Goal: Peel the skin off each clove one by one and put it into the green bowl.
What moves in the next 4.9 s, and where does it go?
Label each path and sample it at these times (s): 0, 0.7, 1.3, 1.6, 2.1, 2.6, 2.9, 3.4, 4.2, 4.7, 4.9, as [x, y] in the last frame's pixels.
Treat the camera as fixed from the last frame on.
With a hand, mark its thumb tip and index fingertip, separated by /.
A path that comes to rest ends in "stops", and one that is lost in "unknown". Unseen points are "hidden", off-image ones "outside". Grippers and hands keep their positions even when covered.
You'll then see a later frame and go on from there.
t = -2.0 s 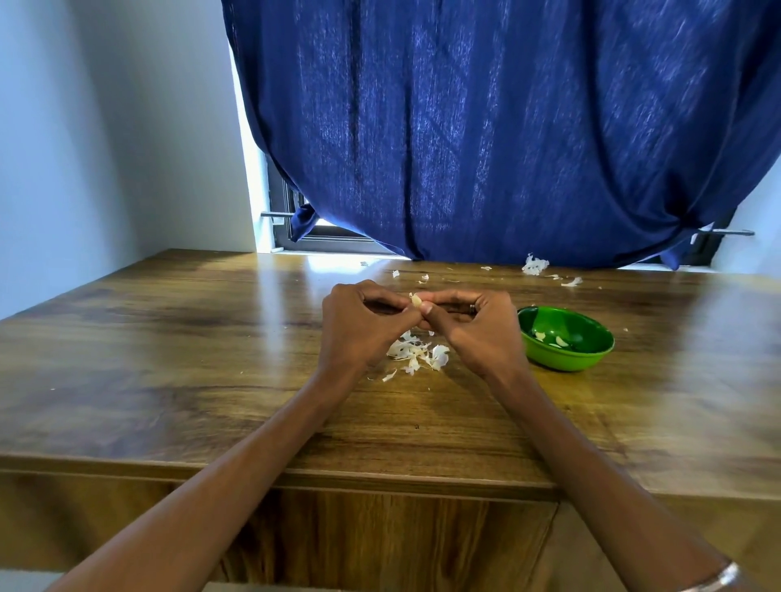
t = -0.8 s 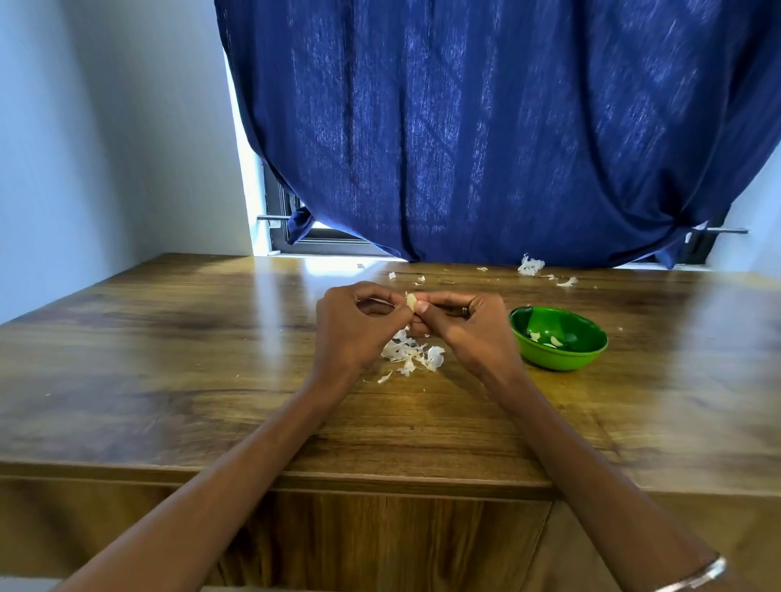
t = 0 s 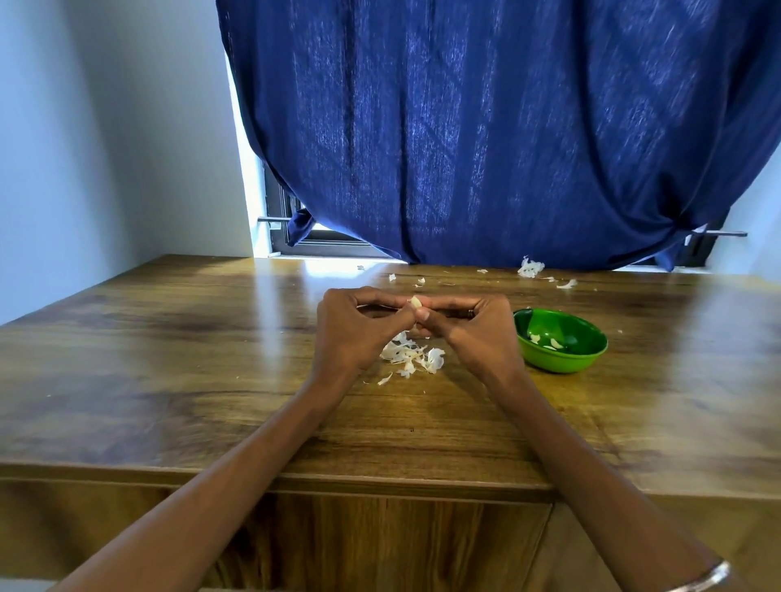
left hand: [415, 309]/[408, 300] [413, 308]/[406, 300] [408, 310]/[403, 305] [408, 312]/[403, 307] [409, 309]/[402, 308] [420, 304]/[413, 297] [415, 309]/[412, 299] [421, 321]/[416, 315] [425, 326]/[420, 317] stops

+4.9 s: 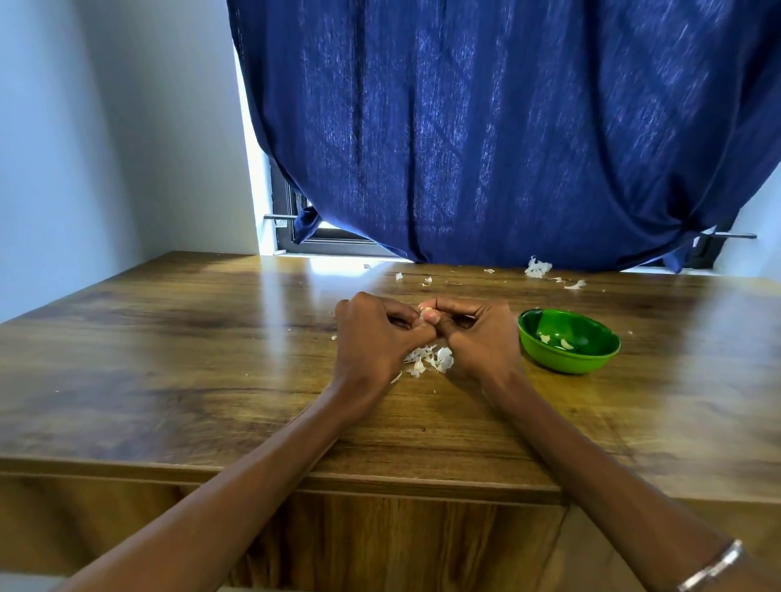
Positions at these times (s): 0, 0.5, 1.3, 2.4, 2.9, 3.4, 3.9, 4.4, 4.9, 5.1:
garlic clove: [423, 314] [423, 316] [431, 300] stops
left hand: [434, 324]/[430, 320] [432, 325]/[429, 323] [429, 314]/[426, 305] [421, 301]/[421, 304] [424, 299]/[420, 302] [418, 296]/[416, 301] [419, 306]/[419, 299] [428, 302]/[420, 300] [420, 302]/[422, 301] [416, 298]/[416, 296]
right hand: [429, 317]/[427, 300] [424, 317]/[422, 302] [436, 308]/[432, 296] [435, 311]/[434, 297] [427, 313]/[431, 300] [436, 307]/[434, 294] [441, 303]/[439, 292] [431, 302]/[430, 295] stops

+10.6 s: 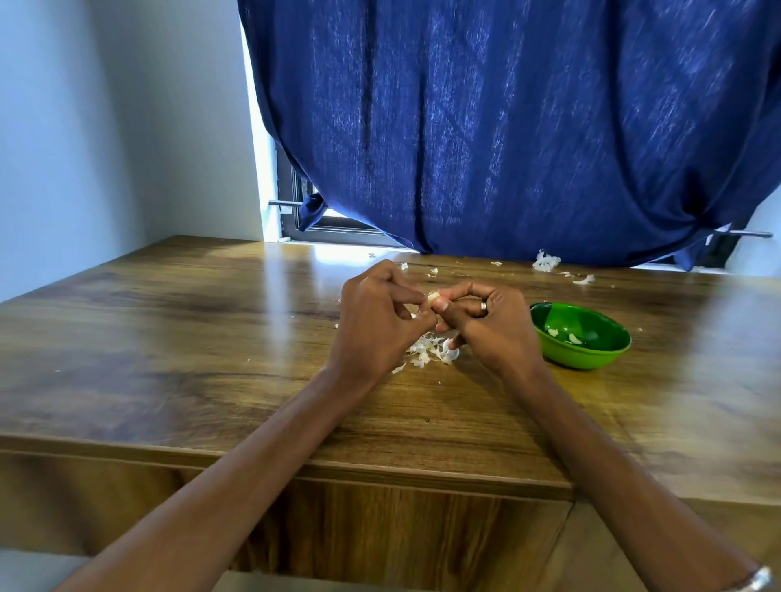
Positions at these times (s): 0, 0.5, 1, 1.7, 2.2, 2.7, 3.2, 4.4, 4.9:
left hand: [437, 303]/[430, 297] [434, 304]/[431, 299] [434, 295]/[435, 290] [431, 298]/[427, 298] [426, 291]/[424, 291] [426, 289]/[431, 285] [426, 296]/[422, 298] [422, 305]/[417, 298] [418, 292]/[416, 295]
right hand: [435, 303]/[435, 299] [437, 302]/[436, 298] [443, 294]/[443, 283] [441, 295]/[433, 290] [441, 300]/[433, 296] [446, 292]/[442, 281] [432, 310]/[428, 292] stops

